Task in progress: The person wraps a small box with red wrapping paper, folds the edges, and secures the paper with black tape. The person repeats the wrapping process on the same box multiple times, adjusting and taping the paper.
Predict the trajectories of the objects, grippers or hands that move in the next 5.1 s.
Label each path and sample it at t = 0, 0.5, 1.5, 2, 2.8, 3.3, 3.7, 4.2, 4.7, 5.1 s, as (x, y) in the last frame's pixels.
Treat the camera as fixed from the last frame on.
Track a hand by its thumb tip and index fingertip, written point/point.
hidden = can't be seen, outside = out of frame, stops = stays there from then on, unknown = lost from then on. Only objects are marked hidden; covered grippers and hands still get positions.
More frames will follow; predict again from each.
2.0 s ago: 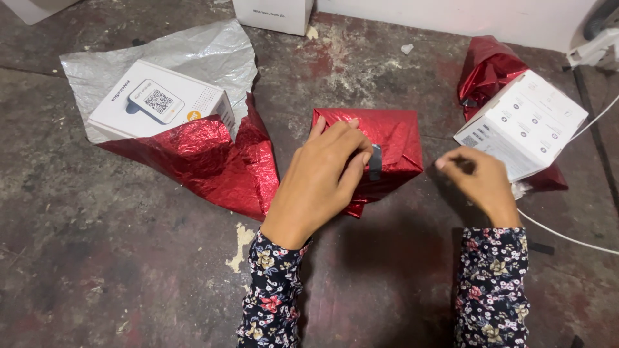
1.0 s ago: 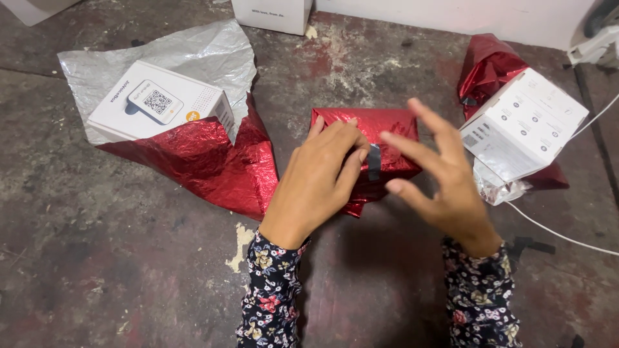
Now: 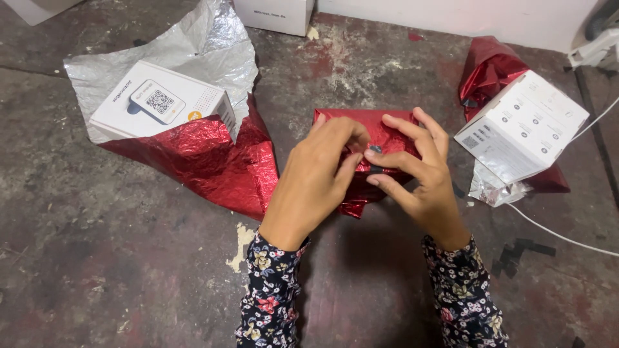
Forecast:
box wrapped in red foil paper: (369, 157) (371, 156) (419, 92) (449, 93) (405, 118) (384, 144) (391, 143) (388, 145) (383, 141) (380, 142)
left hand: (359, 152)/(359, 138) (352, 189)/(360, 122) (339, 123)/(303, 66) (384, 139)/(353, 115) (417, 151)/(377, 92) (384, 186)/(376, 101) (379, 158)/(370, 129) (376, 155)/(366, 128) (376, 152)/(365, 128) (373, 149)/(363, 125)
right hand: (370, 183)/(372, 158) (371, 183)/(374, 164) (573, 152)/(585, 106) (477, 141)/(440, 103) (434, 140)/(397, 130) (448, 140)/(401, 137) (434, 145)/(432, 126) (437, 155)/(432, 133) (427, 156)/(440, 118) (423, 162)/(431, 145)

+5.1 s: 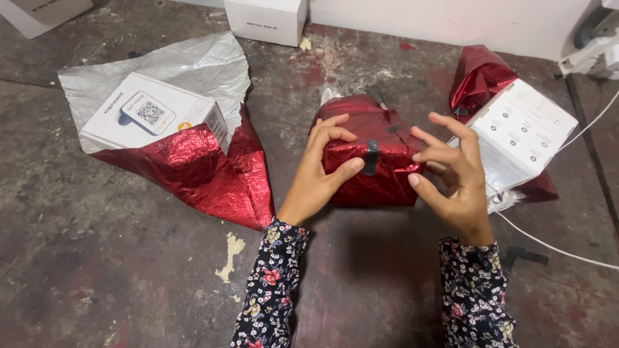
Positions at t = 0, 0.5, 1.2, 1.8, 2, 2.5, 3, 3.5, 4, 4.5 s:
box wrapped in red foil paper: (368, 155) (368, 154) (366, 155) (365, 154) (365, 154) (367, 154) (366, 153) (365, 152) (375, 152) (369, 131)
left hand: (361, 162)/(351, 139) (360, 161)/(350, 139) (360, 161)/(350, 140) (361, 161)/(351, 140) (360, 161)/(349, 140) (360, 163)/(350, 141) (360, 162)/(349, 142) (356, 160)/(345, 140) (385, 181)/(371, 142) (329, 139)/(314, 118)
right hand: (410, 175)/(416, 158) (404, 176)/(414, 154) (403, 178)/(409, 166) (401, 178)/(404, 165) (407, 175)/(417, 157) (412, 168)/(423, 145) (404, 167)/(418, 140) (425, 159)/(434, 118) (436, 149)/(419, 134) (429, 182)/(428, 128)

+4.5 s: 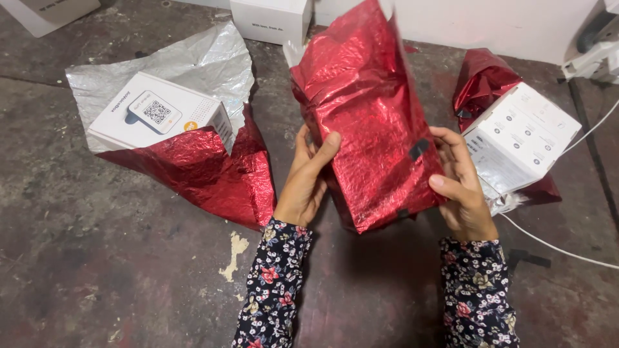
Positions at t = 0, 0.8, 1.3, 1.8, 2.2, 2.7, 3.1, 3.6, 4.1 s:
box wrapped in red foil paper: (372, 130) (405, 153) (396, 167) (402, 169) (408, 170) (407, 151) (402, 159) (368, 164) (363, 166)
left hand: (334, 137)/(318, 118) (361, 176)/(328, 101) (344, 147)/(299, 117) (337, 161)/(303, 110) (318, 145)/(315, 118) (378, 204)/(333, 103) (355, 204)/(325, 113) (339, 202)/(339, 107) (352, 194)/(362, 111)
right hand: (432, 181)/(431, 129) (425, 190)/(449, 124) (420, 206)/(457, 120) (421, 206)/(460, 129) (428, 210)/(460, 127) (421, 195)/(441, 131) (438, 183)/(451, 134) (521, 175)/(525, 108) (482, 158)/(508, 123)

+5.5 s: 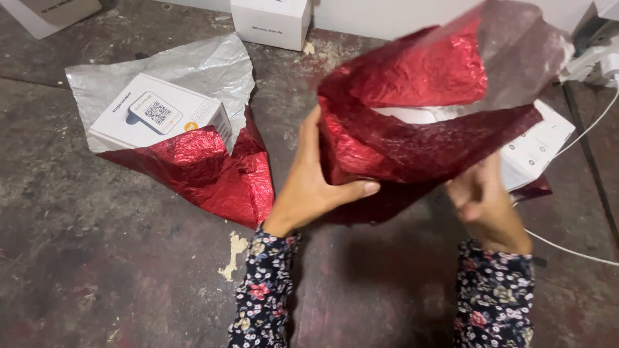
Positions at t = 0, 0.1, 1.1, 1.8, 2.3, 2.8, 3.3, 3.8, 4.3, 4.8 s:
box wrapped in red foil paper: (406, 145) (416, 147) (428, 167) (425, 213) (405, 165) (397, 161) (392, 170) (395, 171) (396, 163) (397, 152)
left hand: (375, 188)/(325, 98) (387, 190)/(339, 103) (331, 141)/(332, 136) (351, 164)/(350, 149) (354, 169)/(331, 110) (367, 201)/(326, 105) (342, 239)/(316, 109) (361, 219)/(334, 110) (367, 156)/(307, 118) (404, 194)/(407, 180)
right hand: (462, 197)/(463, 130) (417, 205)/(427, 141) (457, 204)/(460, 139) (470, 188)/(443, 182) (432, 191)/(436, 134) (408, 202)/(413, 151) (426, 228)/(427, 161) (420, 206)/(420, 172) (416, 168)/(441, 135) (449, 172)/(483, 114)

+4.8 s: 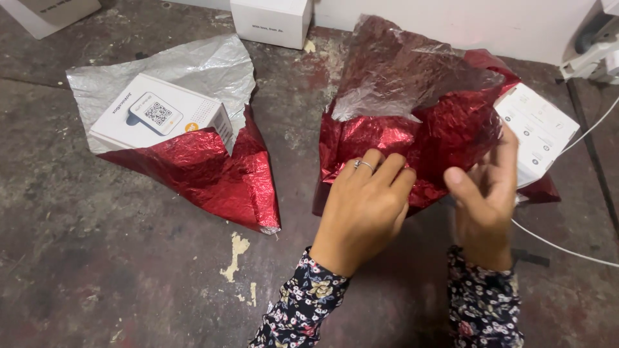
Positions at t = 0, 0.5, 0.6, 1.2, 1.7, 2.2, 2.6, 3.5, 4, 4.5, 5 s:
box wrapped in red foil paper: (397, 153) (394, 152) (396, 151) (378, 139) (381, 123) (387, 120) (390, 123) (394, 123) (393, 122) (397, 123) (388, 125)
left hand: (404, 195)/(407, 181) (405, 192)/(409, 180) (404, 195)/(411, 177) (396, 175)/(402, 160) (404, 155)/(404, 144) (407, 161)/(419, 135) (411, 167)/(423, 139) (415, 162)/(427, 138) (414, 162)/(424, 139) (411, 161)/(421, 132) (416, 161)/(425, 138)
right hand: (449, 173)/(484, 113) (484, 161)/(540, 136) (504, 158)/(560, 131) (462, 156)/(510, 115) (471, 116)/(506, 86) (465, 93)/(517, 36) (452, 97)/(504, 13) (525, 70)/(563, 17) (519, 40)/outside (429, 174)/(468, 153) (424, 158)/(449, 145)

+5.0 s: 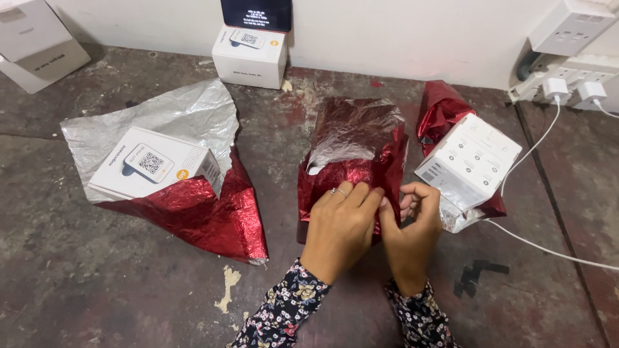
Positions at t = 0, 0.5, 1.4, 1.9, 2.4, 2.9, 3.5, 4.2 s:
box wrapped in red foil paper: (352, 176) (348, 177) (351, 183) (351, 188) (353, 190) (347, 193) stops
left hand: (375, 207)/(380, 188) (366, 200)/(362, 199) (346, 175)/(346, 139) (377, 154)/(368, 168) (387, 157)/(381, 167) (315, 153)/(282, 143) (311, 161)/(283, 144) (312, 160)/(304, 121)
right hand: (385, 199)/(403, 189) (381, 203)/(388, 191) (363, 221)/(367, 197) (361, 221)/(368, 204) (363, 222)/(369, 205) (361, 222)/(360, 192) (361, 223)/(355, 190) (360, 221)/(354, 188)

